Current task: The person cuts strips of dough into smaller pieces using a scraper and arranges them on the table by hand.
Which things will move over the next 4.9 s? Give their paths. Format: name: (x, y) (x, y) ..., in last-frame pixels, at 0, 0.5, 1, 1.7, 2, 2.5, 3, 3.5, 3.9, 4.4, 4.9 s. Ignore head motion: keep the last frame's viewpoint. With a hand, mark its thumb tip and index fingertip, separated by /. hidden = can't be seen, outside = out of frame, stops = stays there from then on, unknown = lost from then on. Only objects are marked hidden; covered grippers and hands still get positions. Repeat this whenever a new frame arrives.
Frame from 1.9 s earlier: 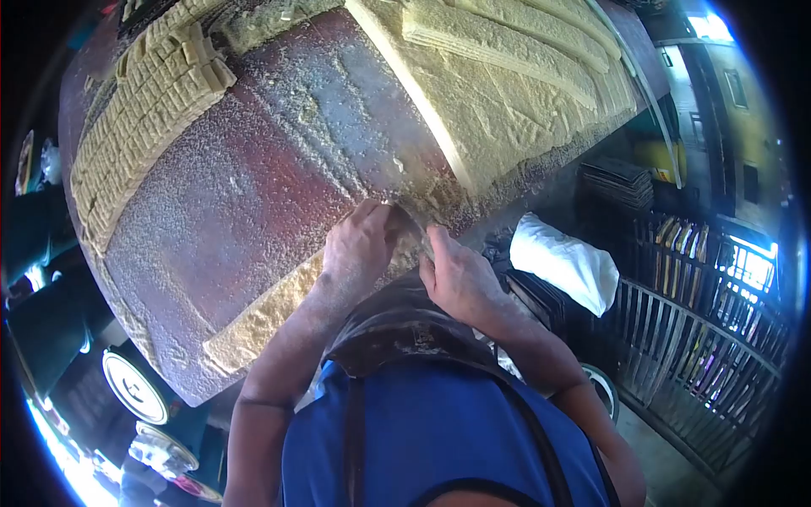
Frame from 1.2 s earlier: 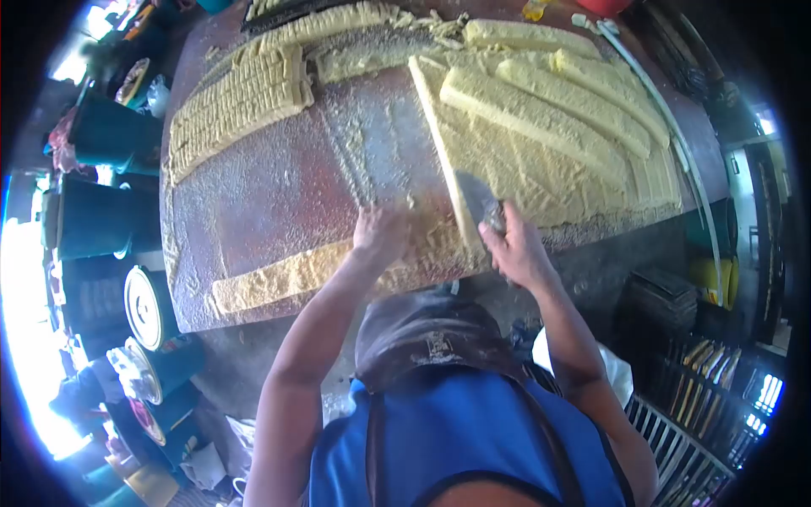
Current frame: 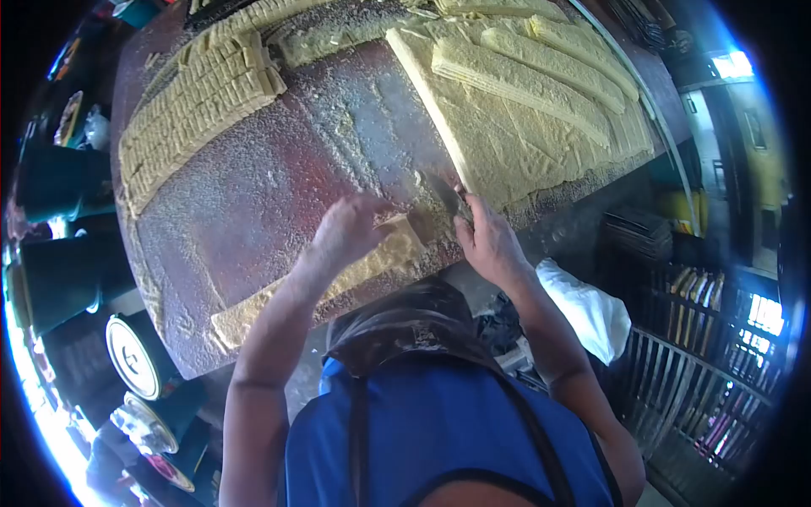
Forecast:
metal dough scraper: (452, 203) (409, 239) (397, 243) (389, 247) (394, 248) (382, 251) (378, 259) (369, 261) (364, 251) (358, 255) (345, 257)
left hand: (389, 221)/(391, 209) (390, 242)/(389, 227) (386, 244)/(387, 234) (375, 244)/(376, 237) (373, 246)/(374, 236) (366, 250)/(368, 237) (357, 253)/(361, 238) (345, 256)/(349, 240) (341, 257)/(344, 241) (337, 263)/(340, 250) (327, 268)/(331, 253)
right hand: (455, 222)/(461, 207) (412, 265)/(425, 254) (404, 250)/(410, 240) (394, 258)/(399, 235) (396, 264)/(405, 238) (387, 263)/(393, 249) (382, 284)/(394, 273) (372, 288)/(387, 277) (364, 266)/(378, 254) (357, 273)/(368, 256) (348, 285)/(359, 270)

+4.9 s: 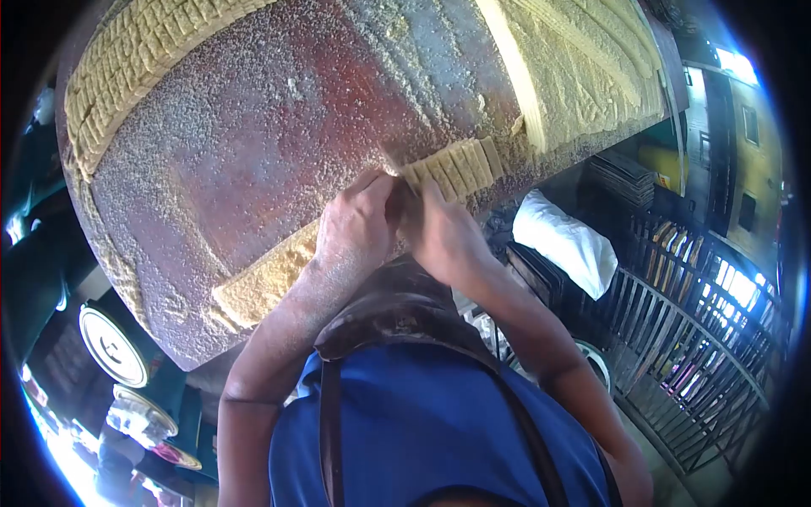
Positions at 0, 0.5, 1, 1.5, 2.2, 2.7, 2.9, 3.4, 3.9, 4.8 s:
metal dough scraper: (411, 193) (422, 223) (410, 228) (402, 221) (385, 243) (376, 230) (376, 253) (364, 241) (359, 266) (348, 271)
left hand: (389, 207)/(393, 188) (381, 214)/(385, 193) (367, 220)/(371, 196) (358, 229)/(362, 203) (347, 233)/(349, 210) (336, 243)/(336, 215) (335, 246)/(336, 220) (332, 241)/(336, 221) (326, 252)/(325, 228) (316, 258)/(317, 236)
right hand: (417, 229)/(429, 209) (424, 256)/(442, 237) (412, 260)/(433, 238) (404, 255)/(418, 230) (389, 272)/(407, 247) (379, 269)/(396, 246) (378, 285)/(396, 260) (362, 268)/(372, 226) (363, 308)/(381, 268) (346, 303)/(363, 285)

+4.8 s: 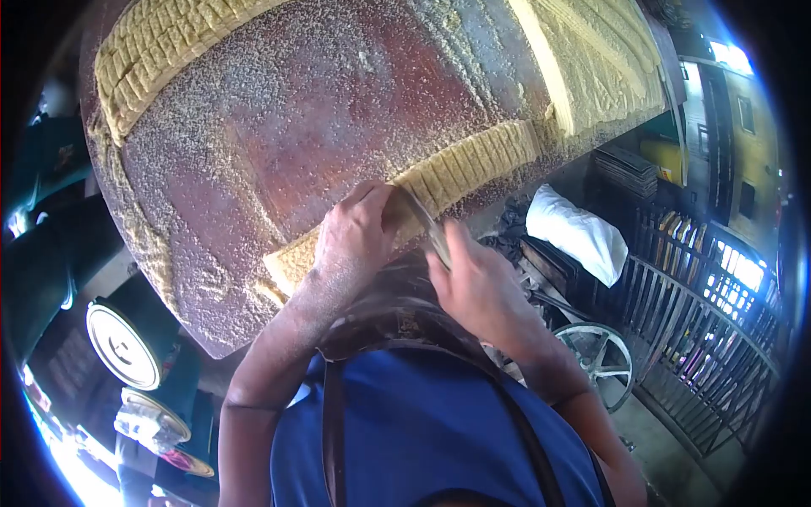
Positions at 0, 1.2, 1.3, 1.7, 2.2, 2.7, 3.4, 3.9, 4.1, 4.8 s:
metal dough scraper: (428, 224) (409, 242) (382, 216) (396, 247) (383, 235) (368, 231) (357, 244) (348, 246) (343, 264) (334, 267)
left hand: (391, 216)/(393, 194) (367, 232)/(368, 206) (366, 230)/(368, 209) (358, 236)/(359, 210) (349, 244)/(345, 221) (342, 243)/(341, 218) (325, 258)/(323, 233) (320, 260)/(320, 236) (312, 264)/(312, 239) (313, 269)/(310, 243)
right hand: (427, 256)/(443, 238) (410, 276)/(428, 255) (391, 244)/(401, 225) (399, 283)/(417, 264) (388, 273)/(407, 253) (371, 257)/(385, 235) (360, 282)/(378, 260) (347, 268)/(358, 244) (348, 299)/(364, 274) (335, 290)/(342, 251)

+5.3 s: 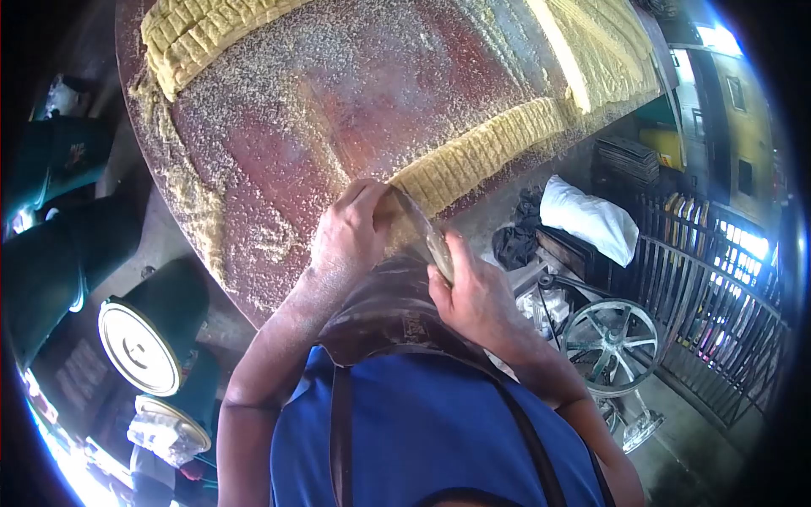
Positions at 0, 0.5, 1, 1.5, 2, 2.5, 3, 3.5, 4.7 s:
metal dough scraper: (424, 228) (419, 208) (385, 210) (394, 236) (385, 225) (368, 208) (368, 243) (363, 218) (523, 210)
left hand: (384, 214)/(383, 190) (376, 218)/(377, 192) (368, 218)/(371, 198) (360, 222)/(358, 200) (349, 230)/(350, 205) (345, 224)/(348, 205) (339, 229)/(340, 208) (331, 231)/(331, 210) (333, 237)/(327, 221)
right hand: (433, 272)/(447, 230) (420, 246)/(435, 227) (383, 232)/(399, 212) (393, 269)/(410, 248) (386, 266)/(408, 250) (368, 246)/(385, 228) (363, 282)/(385, 265) (356, 258)/(381, 245) (530, 224)/(530, 212)

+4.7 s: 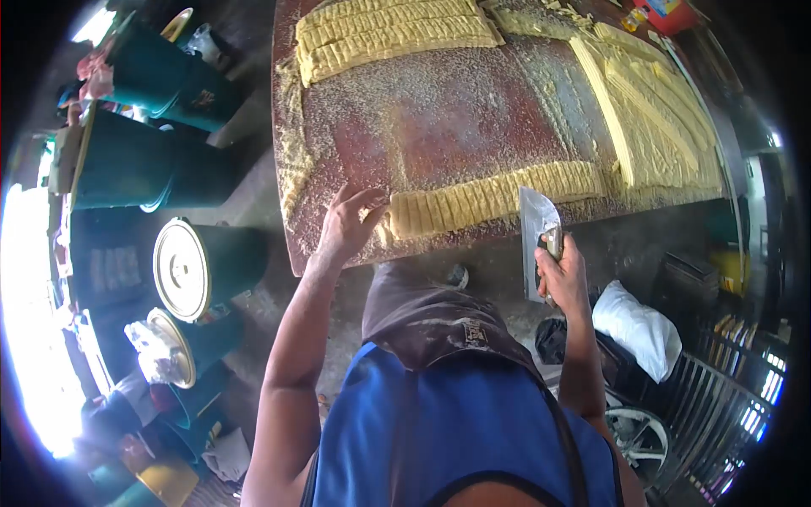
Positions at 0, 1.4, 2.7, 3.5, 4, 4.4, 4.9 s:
metal dough scraper: (540, 243) (640, 155) (653, 147) (653, 147) (653, 147) (655, 145) (658, 151)
long layered dough strip: (494, 199) (494, 199) (479, 168) (408, 65) stops
left hand: (379, 212)/(380, 199) (577, 33)/(563, 25) (431, 202)/(391, 160) (338, 178)/(291, 165) (515, 149)/(497, 111) (589, 167)/(584, 136) (637, 93)/(630, 71)
right hand: (539, 249)/(543, 243) (645, 150)/(643, 143) (538, 175)/(567, 133) (546, 126)/(560, 99) (590, 163)/(601, 143) (661, 169)/(663, 151) (695, 156)/(696, 147)

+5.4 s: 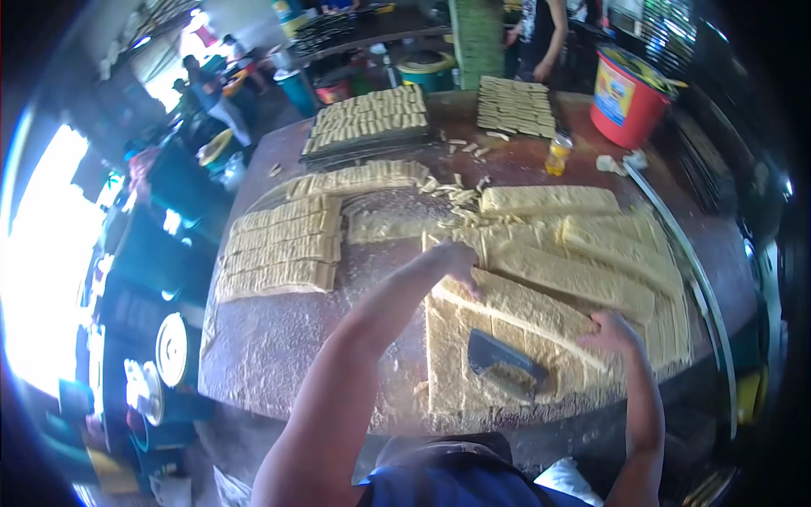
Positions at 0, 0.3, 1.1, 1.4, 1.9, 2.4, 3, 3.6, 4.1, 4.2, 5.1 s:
metal dough scraper: (506, 365) (506, 365) (506, 365) (506, 365) (506, 365) (506, 365) (506, 365) (502, 358) (410, 388) (403, 391) (472, 396)
long layered dough strip: (526, 312) (526, 315) (335, 380) (322, 382) (325, 383) stops
left hand: (476, 297)/(471, 262) (473, 307)/(469, 282) (273, 395)/(280, 375) (297, 407)/(296, 368) (321, 406)/(318, 372) (379, 405)/(377, 370) (374, 410)/(378, 373) (392, 407)/(396, 369) (391, 390)/(395, 372) (392, 390)/(397, 377) (427, 393)/(414, 373)
right hand: (577, 345)/(588, 319) (577, 344)/(584, 323) (370, 388)/(383, 372) (367, 400)/(360, 363) (384, 407)/(366, 368) (406, 385)/(412, 365) (402, 385)/(411, 370) (494, 390)/(501, 367) (406, 402)/(420, 384) (398, 412)/(415, 394) (470, 409)/(484, 397)

